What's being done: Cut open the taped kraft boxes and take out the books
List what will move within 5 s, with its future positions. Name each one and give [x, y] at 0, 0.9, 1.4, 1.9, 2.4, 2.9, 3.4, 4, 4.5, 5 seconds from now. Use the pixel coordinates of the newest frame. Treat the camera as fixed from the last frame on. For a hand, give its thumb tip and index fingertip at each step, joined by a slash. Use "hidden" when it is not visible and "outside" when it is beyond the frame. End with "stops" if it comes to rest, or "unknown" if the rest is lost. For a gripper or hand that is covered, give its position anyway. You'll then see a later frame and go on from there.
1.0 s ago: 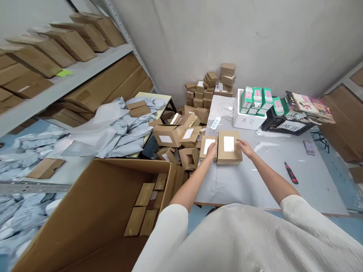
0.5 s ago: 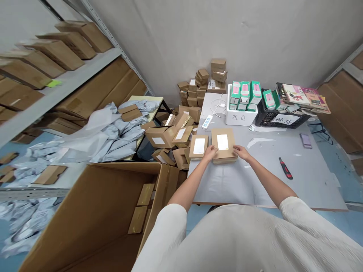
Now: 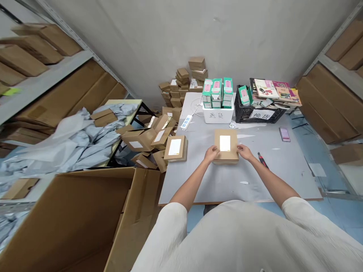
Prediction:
taped kraft box with white labels: [226, 146] [230, 151] [231, 152] [232, 153] [230, 143] [231, 150] [232, 153] [232, 148] [232, 152] [232, 151]
left hand: [219, 151]/[218, 147] [221, 158]/[215, 153] [219, 152]/[213, 144] [221, 146]/[214, 139] [217, 142]/[211, 137] [215, 150]/[211, 147] [219, 142]/[214, 139] [215, 143]/[212, 141] [217, 146]/[214, 143] [219, 143]/[213, 136]
right hand: [238, 150]/[235, 147] [242, 148]/[240, 142] [245, 149]/[245, 145] [242, 145]/[244, 138] [245, 142]/[247, 136] [248, 150]/[248, 147] [246, 146]/[247, 140] [248, 145]/[248, 143] [247, 149]/[247, 144] [244, 143]/[246, 136]

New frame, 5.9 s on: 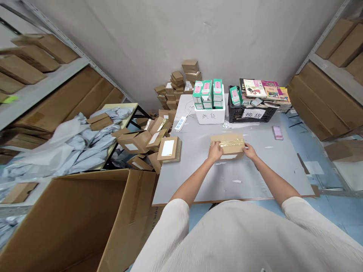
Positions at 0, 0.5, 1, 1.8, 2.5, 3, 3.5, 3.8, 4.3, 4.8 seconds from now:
taped kraft box with white labels: [228, 146] [223, 144] [212, 143] [218, 145] [218, 144] [211, 146] [223, 151] stops
red and black utility knife: hidden hidden [251, 162] [251, 162] [251, 162] [251, 162] [251, 162] [251, 162] [256, 158] [257, 158]
left hand: [221, 149]/[221, 142] [229, 150]/[227, 143] [213, 136]/[209, 137] [207, 141]/[206, 134] [226, 139]/[222, 136] [194, 143]/[194, 139] [207, 152]/[208, 149] [215, 153]/[214, 145] [215, 155]/[214, 148] [214, 156]/[214, 149]
right hand: [242, 148]/[242, 143] [240, 145]/[238, 140] [217, 143]/[217, 133] [228, 142]/[228, 136] [230, 142]/[226, 138] [223, 150]/[223, 145] [237, 150]/[236, 146] [244, 151]/[241, 148] [254, 164]/[256, 161] [254, 165]/[255, 163]

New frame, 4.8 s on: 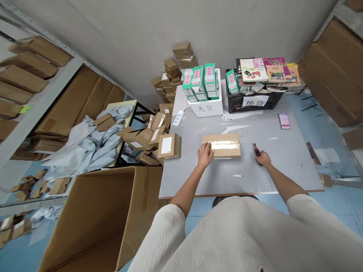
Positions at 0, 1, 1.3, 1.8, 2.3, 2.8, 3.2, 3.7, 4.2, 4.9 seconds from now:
red and black utility knife: [258, 153] [196, 153] [191, 154] [192, 154] [196, 154] [207, 152] [220, 149] [242, 145] [248, 147] [235, 146]
left hand: [212, 151]/[211, 143] [212, 154]/[217, 148] [212, 154]/[217, 148] [213, 154]/[218, 148] [212, 154]/[217, 148] [214, 154]/[217, 147] [217, 154]/[216, 146] [215, 153]/[214, 146] [226, 155]/[225, 145] [226, 157]/[226, 145]
right hand: [257, 158]/[258, 154] [220, 144]/[220, 142] [218, 144]/[219, 143] [217, 144]/[219, 144] [220, 144]/[222, 145] [227, 143]/[228, 144] [234, 143]/[235, 144] [252, 141]/[250, 141] [253, 142]/[252, 142] [241, 142]/[239, 141]

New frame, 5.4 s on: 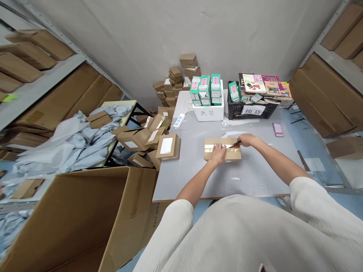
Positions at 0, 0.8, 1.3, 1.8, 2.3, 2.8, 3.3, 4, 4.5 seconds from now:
red and black utility knife: [237, 144] [243, 144] [241, 144] [243, 145] [248, 146] [248, 149] [248, 148] [251, 157] [252, 158]
right hand: [241, 145]/[238, 145] [248, 144]/[245, 144] [246, 145]/[243, 145] [249, 146]/[246, 146] [252, 147]/[249, 148] [253, 150]/[250, 151] [252, 150]/[249, 151] [248, 158]/[249, 160] [249, 159]/[250, 160]

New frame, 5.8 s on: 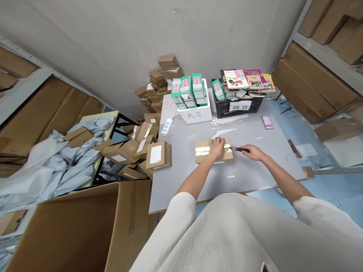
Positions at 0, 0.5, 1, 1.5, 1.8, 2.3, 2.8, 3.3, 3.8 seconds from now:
red and black utility knife: [241, 150] [239, 149] [241, 147] [239, 145] [242, 140] [222, 140] [224, 140] [223, 143] [224, 137]
left hand: [223, 148]/[225, 141] [224, 148]/[225, 138] [224, 148]/[225, 139] [223, 147]/[224, 138] [224, 147]/[224, 139] [218, 159]/[215, 149] [214, 158]/[212, 150] [205, 149]/[208, 147] [229, 151]/[218, 141]
right hand: [242, 152]/[238, 149] [241, 151]/[237, 147] [243, 149]/[240, 144] [243, 147]/[239, 143] [244, 143]/[243, 138] [224, 143]/[222, 139] [225, 143]/[225, 141] [224, 147]/[226, 146] [224, 140]/[225, 140]

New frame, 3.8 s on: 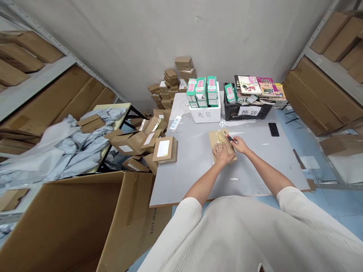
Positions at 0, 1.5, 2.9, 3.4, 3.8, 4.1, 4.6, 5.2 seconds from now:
taped kraft box with white labels: [222, 147] [215, 147] [212, 149] stops
red and black utility knife: [231, 139] [237, 142] [239, 148] [242, 150] [241, 146] [240, 149] stops
left hand: [235, 153]/[224, 142] [222, 157]/[222, 147] [218, 159]/[222, 148] [218, 159]/[221, 148] [221, 148]/[222, 139] stops
right hand: [230, 142]/[231, 142] [239, 143]/[239, 147] [238, 149]/[240, 151] [239, 151]/[241, 153] [241, 145]/[242, 148] [239, 151]/[237, 149] stops

